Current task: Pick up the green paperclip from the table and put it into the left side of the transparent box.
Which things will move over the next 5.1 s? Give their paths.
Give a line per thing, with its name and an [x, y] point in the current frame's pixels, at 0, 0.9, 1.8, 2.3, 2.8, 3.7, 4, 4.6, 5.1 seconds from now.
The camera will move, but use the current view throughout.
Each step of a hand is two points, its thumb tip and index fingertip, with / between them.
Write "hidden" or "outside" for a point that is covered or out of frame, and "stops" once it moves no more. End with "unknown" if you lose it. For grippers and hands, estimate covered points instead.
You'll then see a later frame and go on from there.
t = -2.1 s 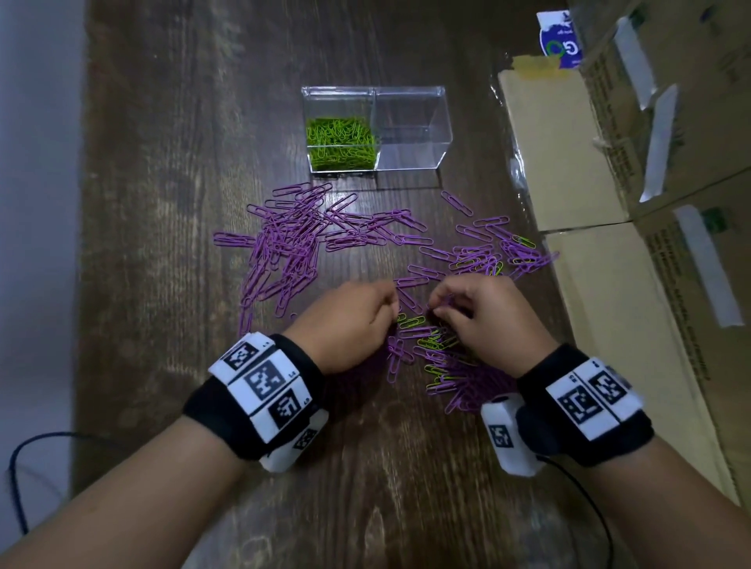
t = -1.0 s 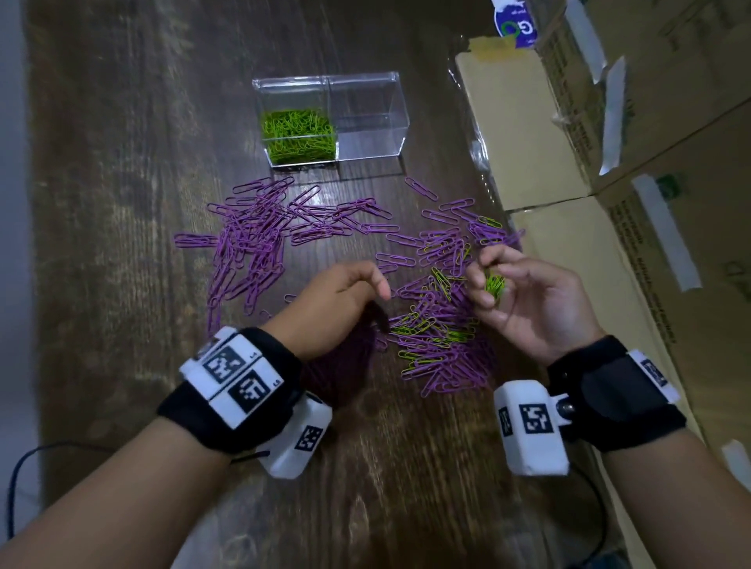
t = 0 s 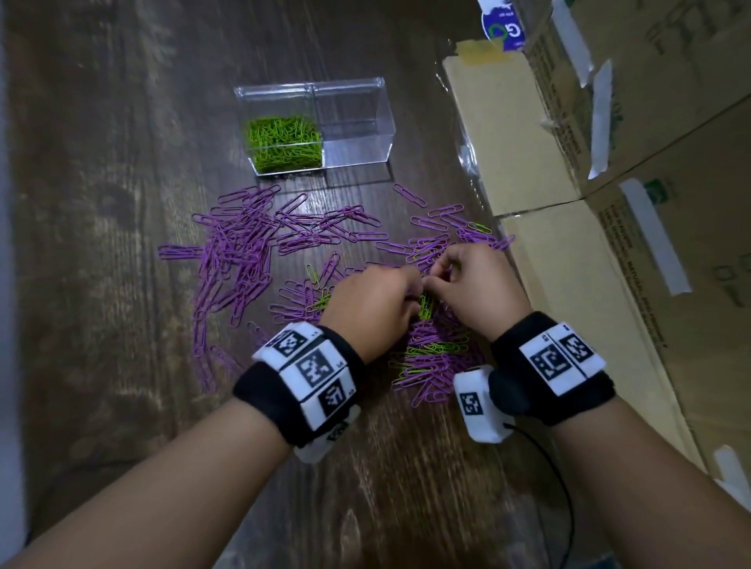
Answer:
small bunch of green paperclips: [311, 275] [311, 275] [311, 275] [311, 275] [311, 275] [303, 253] [303, 256] [334, 297] [337, 294]
left hand: [420, 304]/[418, 292] [423, 309]/[405, 301] [241, 106]/[235, 136] [268, 105]/[256, 99] [293, 196]/[307, 201] [293, 257]/[289, 251] [300, 280]/[314, 258] [339, 298]/[318, 290] [339, 294]/[326, 299]
right hand: [423, 280]/[437, 283] [436, 281]/[445, 283] [300, 110]/[288, 116] [294, 58]/[280, 76] [442, 214]/[434, 217] [436, 269]/[433, 245] [402, 312]/[398, 303] [433, 285]/[416, 284] [368, 306]/[380, 307]

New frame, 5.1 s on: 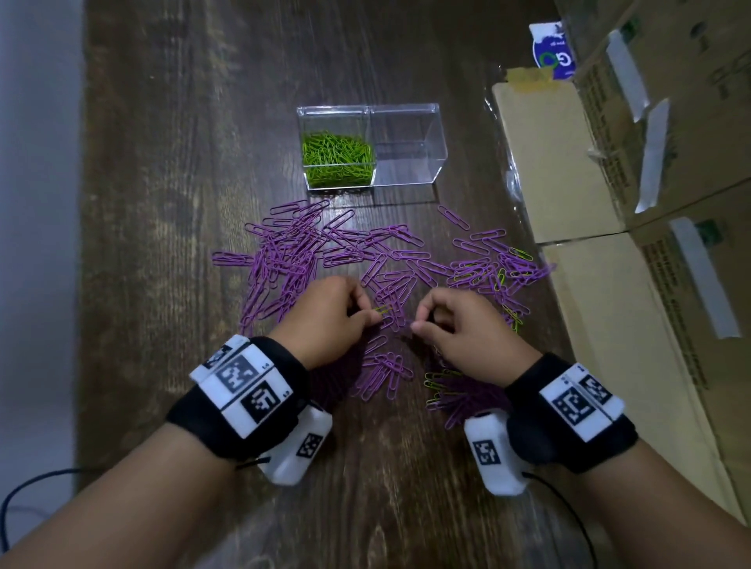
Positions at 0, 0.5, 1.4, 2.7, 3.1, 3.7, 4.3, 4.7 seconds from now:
small bunch of green paperclips: [379, 311] [349, 283] hidden hidden [426, 289] [404, 302] [382, 314] hidden
small bunch of green paperclips: hidden hidden hidden [529, 253] hidden hidden [534, 279] [485, 270]
left hand: [381, 311]/[369, 315] [363, 294]/[358, 287] [500, 269]/[489, 251] [429, 247]/[422, 248] [427, 278]/[427, 268] [350, 216]/[351, 220] [382, 316]/[382, 303] [377, 261]/[370, 271]
right hand: [409, 326]/[422, 328] [437, 335]/[456, 329] [559, 263]/[552, 268] [523, 254]/[534, 265] [479, 240]/[479, 247] [452, 254]/[461, 259] [497, 284]/[510, 290] [449, 279]/[460, 290]

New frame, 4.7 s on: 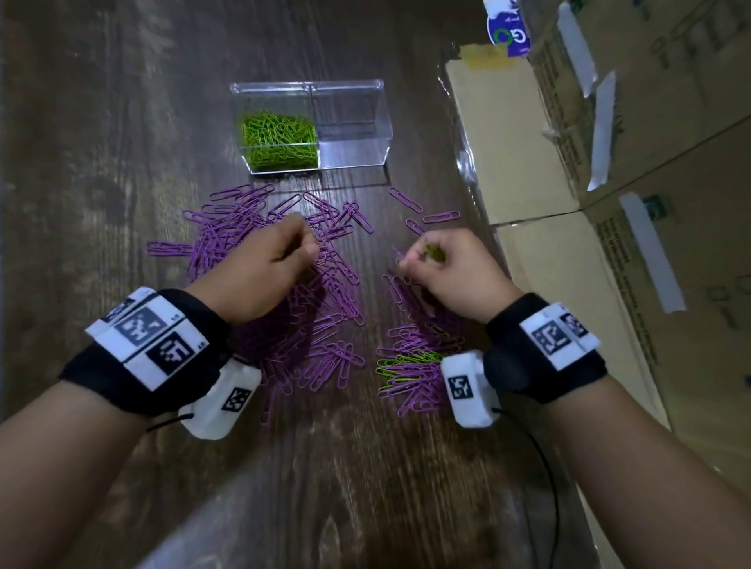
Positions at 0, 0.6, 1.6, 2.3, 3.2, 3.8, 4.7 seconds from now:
small bunch of green paperclips: [434, 252] [446, 226] [495, 283] [527, 274] [524, 288] [495, 274] [494, 322]
left hand: [319, 246]/[312, 256] [414, 244]/[402, 268] [415, 237]/[391, 279] [441, 263]/[424, 265] [433, 257]/[422, 259] [371, 268]/[389, 256] [401, 336]/[401, 322]
right hand: [399, 263]/[410, 273] [415, 227]/[412, 234] [455, 299]/[470, 298] [511, 275]/[511, 257] [499, 292]/[507, 280] [456, 277]/[470, 280] [452, 329]/[463, 328]

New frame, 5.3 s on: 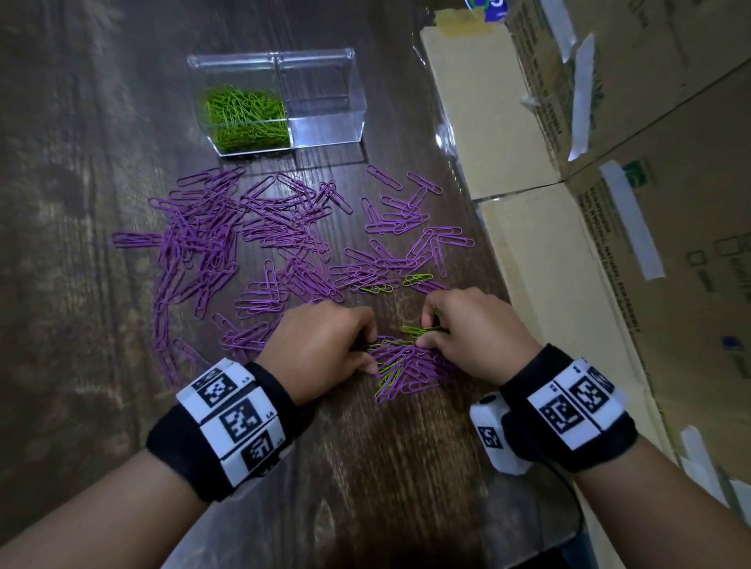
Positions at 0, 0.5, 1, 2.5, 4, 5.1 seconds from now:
small bunch of green paperclips: [464, 269] [450, 238] hidden hidden hidden hidden
left hand: [387, 361]/[373, 329] [367, 350]/[339, 328] [205, 125]/[194, 135] [383, 298]/[388, 282] [361, 296]/[352, 294] [367, 296]/[352, 291]
right hand: [410, 335]/[426, 323] [411, 246]/[427, 257] [225, 70]/[232, 61] [407, 291]/[420, 285] [458, 270]/[468, 274] [445, 312]/[440, 323]

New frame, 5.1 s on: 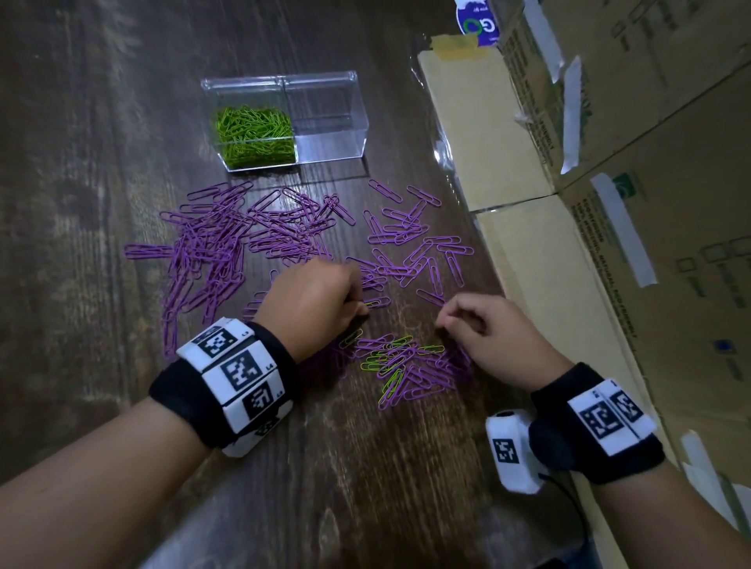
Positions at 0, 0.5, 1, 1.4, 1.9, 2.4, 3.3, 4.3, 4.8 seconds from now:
small bunch of green paperclips: hidden hidden [459, 287] [423, 272] [421, 277] [440, 247] hidden [437, 294] [447, 302]
small bunch of green paperclips: hidden hidden [372, 314] [379, 311] hidden hidden hidden [370, 313] [337, 295]
left hand: [370, 304]/[355, 299] [353, 325]/[350, 315] [355, 317]/[342, 315] [384, 312]/[369, 303] [339, 277]/[340, 282] [360, 336]/[343, 332] [372, 350]/[378, 344] [365, 307]/[355, 303] [335, 312]/[345, 304]
right hand: [446, 319]/[440, 330] [431, 351]/[437, 349] [457, 300]/[453, 274] [462, 275]/[458, 276] [426, 277]/[430, 269] [440, 253]/[449, 251] [433, 324]/[435, 314] [423, 297]/[431, 294] [425, 269]/[444, 290]

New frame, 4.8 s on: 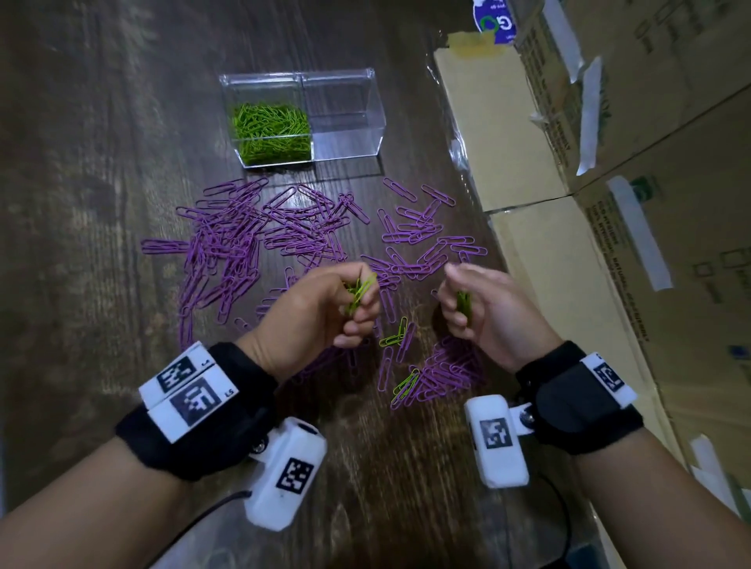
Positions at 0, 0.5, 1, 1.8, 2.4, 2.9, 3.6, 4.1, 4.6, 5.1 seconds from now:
small bunch of green paperclips: [462, 303] [403, 347] [440, 268] [303, 87] [255, 118] hidden hidden hidden hidden hidden
small bunch of green paperclips: [357, 294] hidden hidden hidden hidden hidden [277, 247] [264, 237] [274, 223] [262, 168]
purple paperclip: hidden hidden hidden hidden hidden hidden [289, 220] [272, 218] [294, 228] [332, 225]
left hand: [356, 311]/[364, 303] [380, 323]/[375, 343] [411, 344]/[408, 319] [411, 387]/[398, 375] [278, 237]/[262, 254] [293, 221]/[283, 246] [283, 225]/[274, 246] [256, 201]/[273, 222] [283, 216]/[277, 227] [257, 154]/[261, 167]
right hand: [441, 269]/[460, 290] [395, 327]/[411, 328] [430, 245]/[440, 248] [282, 40]/[291, 36] [258, 118]/[235, 108] [281, 220]/[272, 201] [299, 220]/[291, 210] [280, 214]/[280, 209] [294, 207]/[299, 209] [345, 227]/[347, 220]

